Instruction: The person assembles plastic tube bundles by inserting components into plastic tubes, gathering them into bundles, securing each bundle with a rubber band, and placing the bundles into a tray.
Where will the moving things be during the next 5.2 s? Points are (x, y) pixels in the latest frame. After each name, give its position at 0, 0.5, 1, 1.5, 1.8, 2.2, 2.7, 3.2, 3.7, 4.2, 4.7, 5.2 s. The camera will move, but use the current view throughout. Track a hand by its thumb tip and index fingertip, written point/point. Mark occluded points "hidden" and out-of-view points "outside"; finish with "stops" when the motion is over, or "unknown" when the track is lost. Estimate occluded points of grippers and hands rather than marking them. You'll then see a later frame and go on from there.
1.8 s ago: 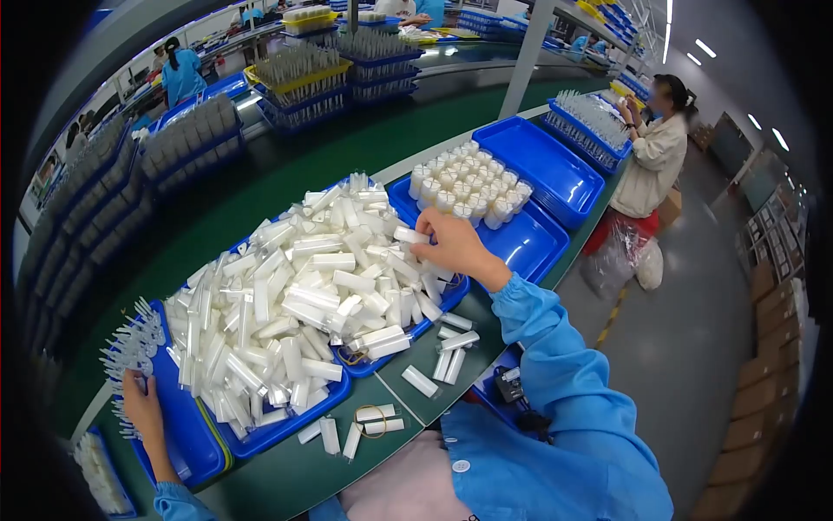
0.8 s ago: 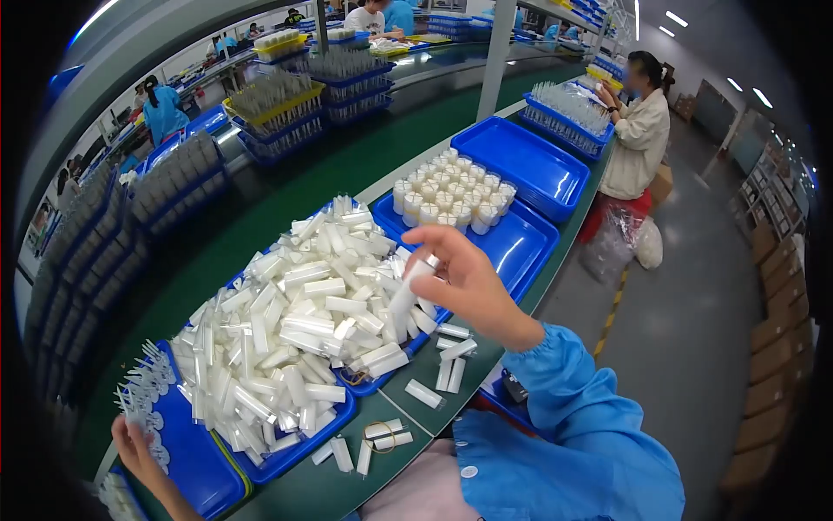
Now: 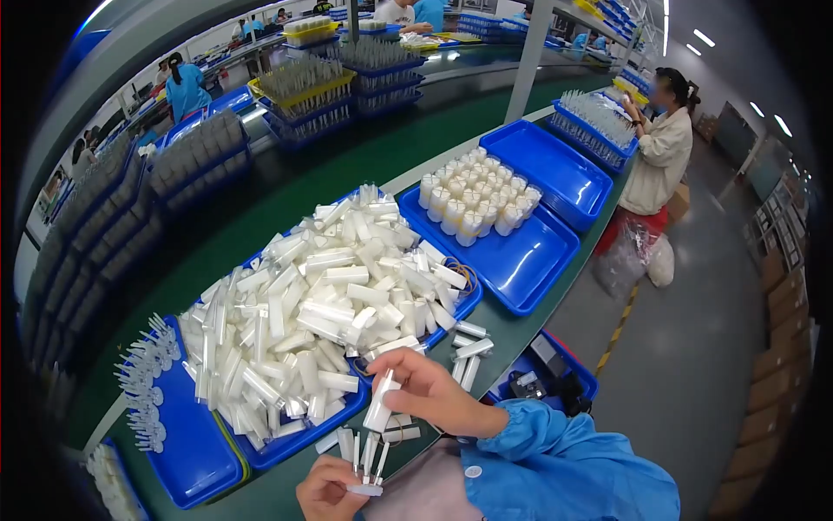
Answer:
white pronged holder (tube bundle base): (366, 479) (368, 483) (369, 479) (342, 474) (340, 471) (338, 469) (392, 459) (397, 457) (392, 460) (379, 446) (394, 454) (406, 459)
white plastic tube: (381, 402) (379, 416) (380, 456) (340, 448) (339, 445) (342, 443) (409, 446) (413, 449) hidden hidden hidden hidden
white plastic tube: (470, 330) (470, 330) (470, 330) (470, 330) (467, 326) (487, 315) (401, 391) (404, 400) (407, 424) (388, 413) (406, 425) (418, 434)
white plastic tube: hidden hidden hidden hidden hidden (475, 327) (475, 327) (475, 327) (475, 327) (476, 324) (469, 357) (425, 389)
left hand: (368, 487)/(357, 482) (368, 489)/(358, 489) (371, 475)/(357, 469) (351, 481)/(326, 476) (347, 477)/(325, 473) (340, 473)/(324, 472) (392, 475)/(395, 469) (392, 472)/(397, 468) (390, 464)/(381, 449) (383, 455)/(373, 440) (392, 466)/(385, 451) (397, 471)/(400, 464)
right hand: (385, 399)/(368, 372) (381, 410)/(366, 380) (382, 456)/(367, 428) (489, 322)/(487, 313) (479, 334)/(480, 322) (504, 317)/(500, 303) (423, 378)/(411, 347) (426, 391)/(423, 372) (418, 420)/(415, 401) (484, 326)/(484, 313) (478, 354)/(475, 333) (429, 379)/(423, 351)

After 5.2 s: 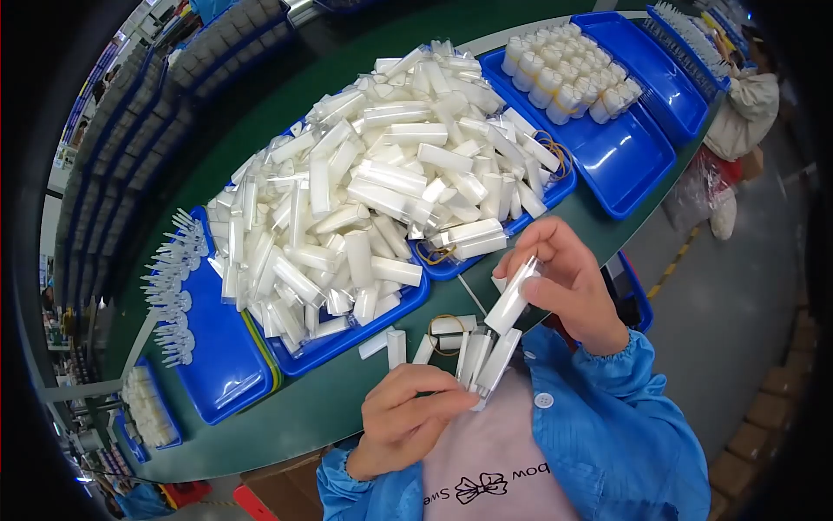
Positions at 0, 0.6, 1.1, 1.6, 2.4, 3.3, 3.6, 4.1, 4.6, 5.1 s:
white pronged holder (tube bundle base): (472, 389) (488, 393) (452, 380) (433, 389) (475, 404) (455, 405) (346, 399) (442, 374) (354, 383) (356, 403)
white plastic tube: (513, 297) (515, 342) (463, 349) (445, 361) hidden hidden hidden hidden hidden hidden
white plastic tube: (510, 291) (510, 291) (510, 291) (500, 284) (497, 331) hidden hidden hidden hidden hidden
tan rubber band: (445, 335) (445, 335) (445, 335) (445, 335) (445, 335) (445, 335) (443, 335) (435, 345) (426, 358) (432, 384)
left hand: (458, 403)/(466, 397) (458, 416)/(480, 409) (447, 386)/(441, 372) (415, 396)/(414, 388) (457, 433)/(475, 426) (463, 439)/(483, 357) (374, 425)/(376, 361) (471, 378)/(444, 328) (399, 413)/(390, 333) (286, 373)/(395, 354)
right hand: (524, 286)/(519, 245) (523, 334)/(520, 308) (512, 321)/(512, 287) (516, 300)/(514, 277) (494, 333)/(489, 291) (459, 378)/(441, 353) (446, 322)/(454, 313) (435, 364)/(437, 356) (463, 387)/(459, 370) (495, 353)/(455, 299)

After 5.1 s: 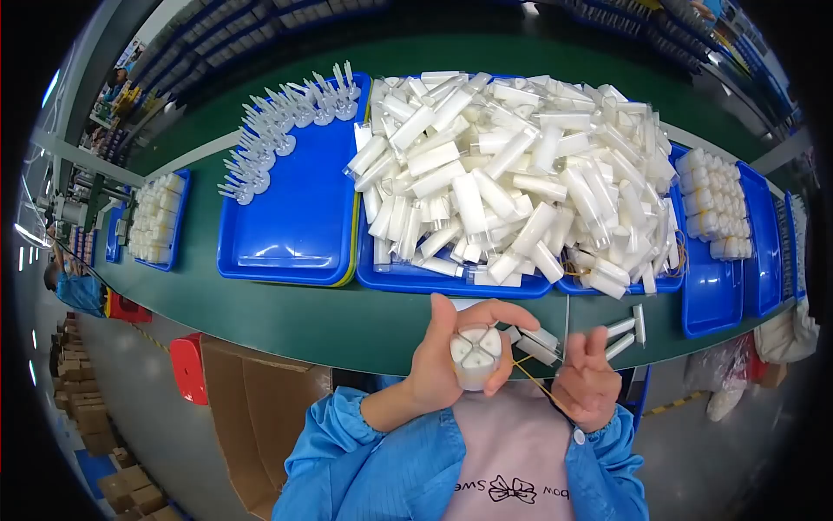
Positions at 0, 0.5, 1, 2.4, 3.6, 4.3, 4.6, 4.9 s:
white pronged holder (tube bundle base): (476, 356) (539, 348) (719, 287) (715, 249) stops
white pronged holder (tube bundle base): hidden hidden hidden (311, 265) (531, 398) (538, 406) (542, 405) (560, 386)
white plastic tube: hidden hidden hidden (680, 246) (630, 343) (624, 360) (625, 368) (592, 377)
left hand: (425, 287)/(530, 331) (547, 375)/(537, 299) (271, 190)/(267, 180) (295, 267)/(294, 259) (529, 403)/(522, 386) (534, 411)/(534, 397) (533, 405)/(537, 389) (548, 393)/(560, 372)
right hand: (586, 377)/(584, 315) (514, 390)/(522, 359) (733, 303)/(748, 286) (682, 258)/(687, 246) (640, 341)/(645, 315) (635, 352)/(642, 327) (633, 367)/(645, 342) (603, 378)/(618, 344)

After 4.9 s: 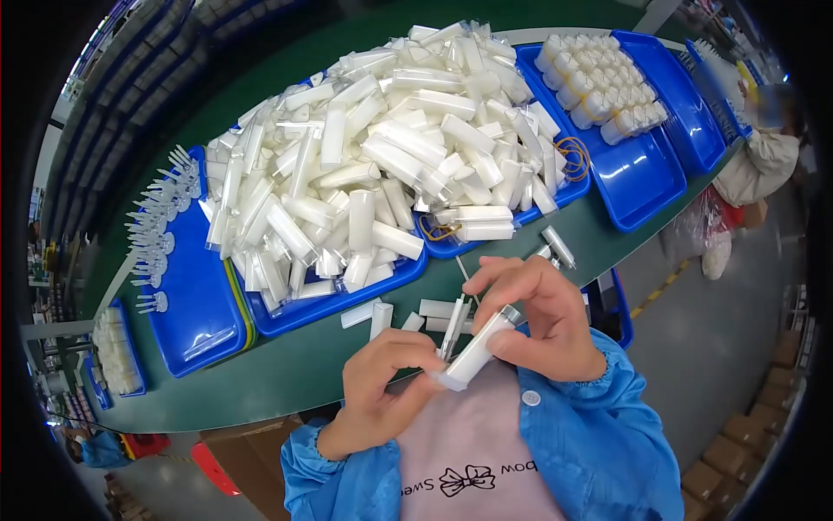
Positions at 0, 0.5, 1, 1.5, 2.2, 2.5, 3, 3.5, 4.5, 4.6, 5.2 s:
white pronged holder (tube bundle base): (450, 369) (414, 362) (411, 365) (414, 366) (454, 375) (454, 373) (457, 381) (428, 374) (392, 348) (384, 344) (429, 363)
white plastic tube: (479, 349) (430, 327) (434, 333) (438, 333) (481, 364) (481, 364) (480, 375) hidden hidden hidden hidden
white plastic tube: hidden (552, 157) (602, 168) (596, 171) (520, 297) (520, 302) (515, 322) (470, 341) (412, 309) (402, 306) (448, 337)
white plastic tube: hidden hidden (484, 261) (484, 261) (484, 261) (484, 261) (484, 261) (484, 261) (484, 261) (477, 265) (537, 251)
left hand: (445, 378)/(438, 357) (413, 374)/(399, 356) (406, 381)/(404, 361) (402, 376)/(400, 361) (423, 399)/(449, 399) (425, 401)/(453, 398) (434, 405)/(459, 397) (427, 381)/(416, 353) (386, 356)/(378, 340) (379, 355)/(370, 340) (407, 384)/(423, 370)
right hand: (490, 347)/(487, 306) (563, 170)/(563, 146) (596, 171)/(603, 162) (620, 168)/(623, 166) (544, 270)/(533, 256) (540, 277)/(530, 266) (528, 298)/(522, 286) (498, 316)/(492, 302) (484, 286)/(470, 260) (482, 281)/(468, 259) (528, 244)/(526, 208)

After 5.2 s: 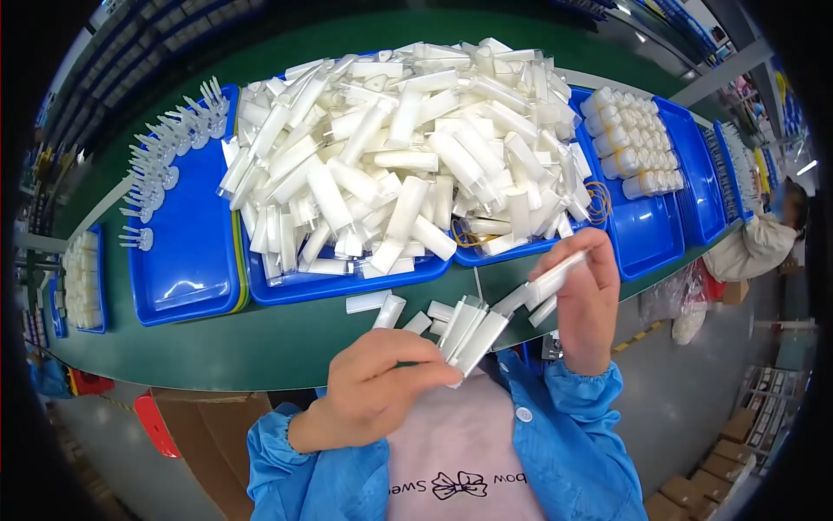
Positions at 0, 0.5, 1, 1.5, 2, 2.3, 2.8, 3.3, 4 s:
white pronged holder (tube bundle base): (454, 365) (465, 372) (468, 381) (434, 366) (439, 370) (454, 377) (467, 384) (468, 387) (447, 371)
white plastic tube: (554, 279) (520, 309) (499, 357) (453, 331) hidden hidden hidden hidden hidden
white plastic tube: hidden hidden hidden hidden (531, 248) (537, 292) (516, 308) (505, 336) hidden
left hand: (425, 383)/(451, 370) (439, 394)/(466, 387) (453, 410)/(471, 392) (415, 369)/(420, 351) (416, 384)/(436, 374) (435, 403)/(454, 400) (442, 405)/(473, 407) (442, 414)/(477, 407) (463, 412)/(486, 333)
right hand: (566, 271)/(569, 238) (528, 299)/(537, 269) (502, 355)/(507, 321) (502, 275)/(494, 242) (536, 254)/(543, 222) (549, 280)/(550, 249) (536, 288)/(534, 260) (518, 317)/(517, 292) (501, 332)/(499, 301)

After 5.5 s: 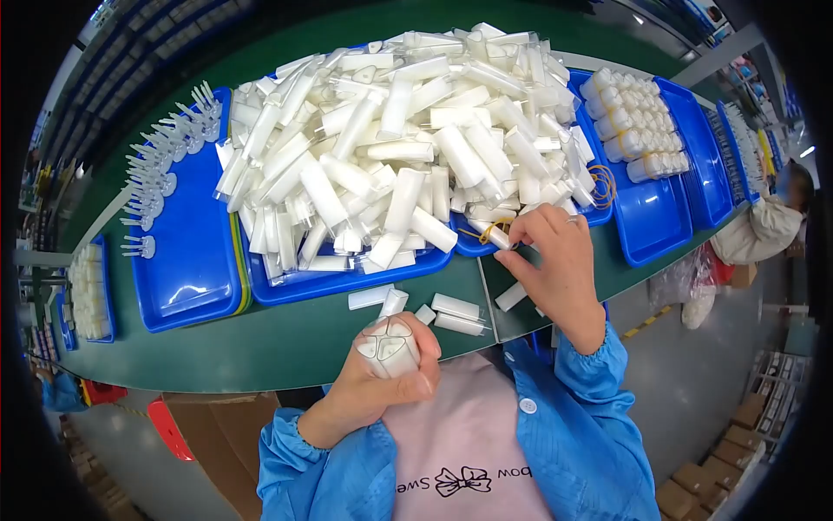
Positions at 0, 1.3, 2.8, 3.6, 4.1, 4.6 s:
white pronged holder (tube bundle base): (389, 349) (463, 354) (495, 327) (647, 166) stops
tan rubber band: (495, 232) (494, 324) hidden hidden hidden hidden
white pronged holder (tube bundle base): (141, 246) (141, 246) (141, 246) (141, 246) (152, 264) (163, 281)
left hand: (431, 389)/(429, 348) (481, 361)/(475, 325) (461, 364)/(460, 289) (151, 239)/(140, 220) (135, 244)/(131, 241) (161, 295)/(149, 271)
right hand: (506, 256)/(521, 244) (539, 332)/(535, 322) (506, 357)/(499, 335) (638, 148)/(638, 131) (626, 168)/(634, 167) (545, 275)/(559, 252)

